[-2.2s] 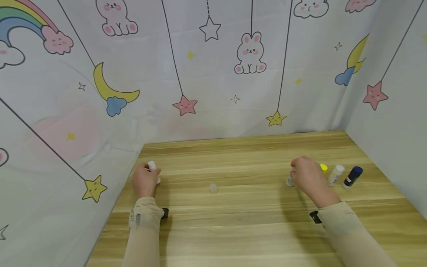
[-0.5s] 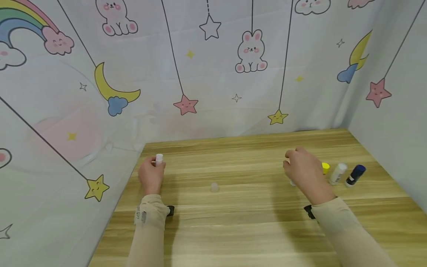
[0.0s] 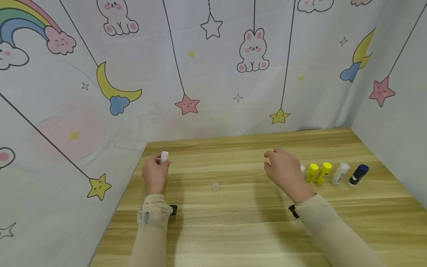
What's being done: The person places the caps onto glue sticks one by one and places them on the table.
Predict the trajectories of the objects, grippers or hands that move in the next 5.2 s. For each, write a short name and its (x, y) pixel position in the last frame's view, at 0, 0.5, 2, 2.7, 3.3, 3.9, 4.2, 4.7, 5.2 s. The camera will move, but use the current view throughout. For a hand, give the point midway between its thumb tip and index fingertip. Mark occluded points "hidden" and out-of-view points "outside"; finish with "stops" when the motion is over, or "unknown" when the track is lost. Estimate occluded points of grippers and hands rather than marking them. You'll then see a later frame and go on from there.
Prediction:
white glue stick: (163, 159) (168, 155) (170, 152) (176, 154) (181, 154) (191, 153) (198, 153) (206, 156) (212, 159)
translucent glue stick cap: (216, 186) (216, 186) (216, 186) (214, 186) (224, 180) (234, 174) (237, 171) (240, 168) (239, 166)
left hand: (164, 157) (169, 153) (171, 151) (177, 154) (181, 153) (191, 152) (197, 154) (206, 156) (211, 158)
right hand: (261, 161) (242, 165) (211, 184) (210, 186) (217, 181) (225, 175) (229, 171) (232, 168) (233, 165)

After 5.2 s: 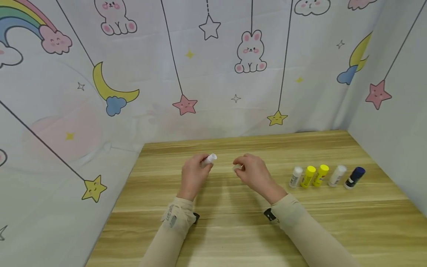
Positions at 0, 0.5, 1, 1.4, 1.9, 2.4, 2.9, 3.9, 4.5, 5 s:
white glue stick: (209, 160) (217, 163) (221, 166) (224, 167) stops
left hand: (208, 160) (215, 164) (219, 166) (220, 167) (222, 168) stops

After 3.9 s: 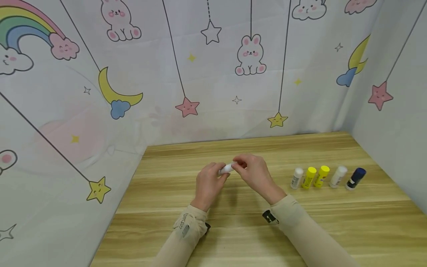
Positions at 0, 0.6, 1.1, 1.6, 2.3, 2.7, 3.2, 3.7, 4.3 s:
white glue stick: (226, 169) (227, 169) (228, 169) (232, 166) (244, 173) (258, 177) (268, 179) (275, 180) (279, 182)
translucent glue stick cap: (234, 164) (235, 164) (235, 164) (237, 161) (250, 165) (262, 167) hidden hidden hidden
left hand: (224, 169) (225, 170) (226, 170) (230, 168) (228, 163) (230, 163) (227, 161) stops
right hand: (228, 163) (228, 163) (229, 163) (232, 160) (242, 163) (253, 166) (261, 167) (268, 168) (272, 170)

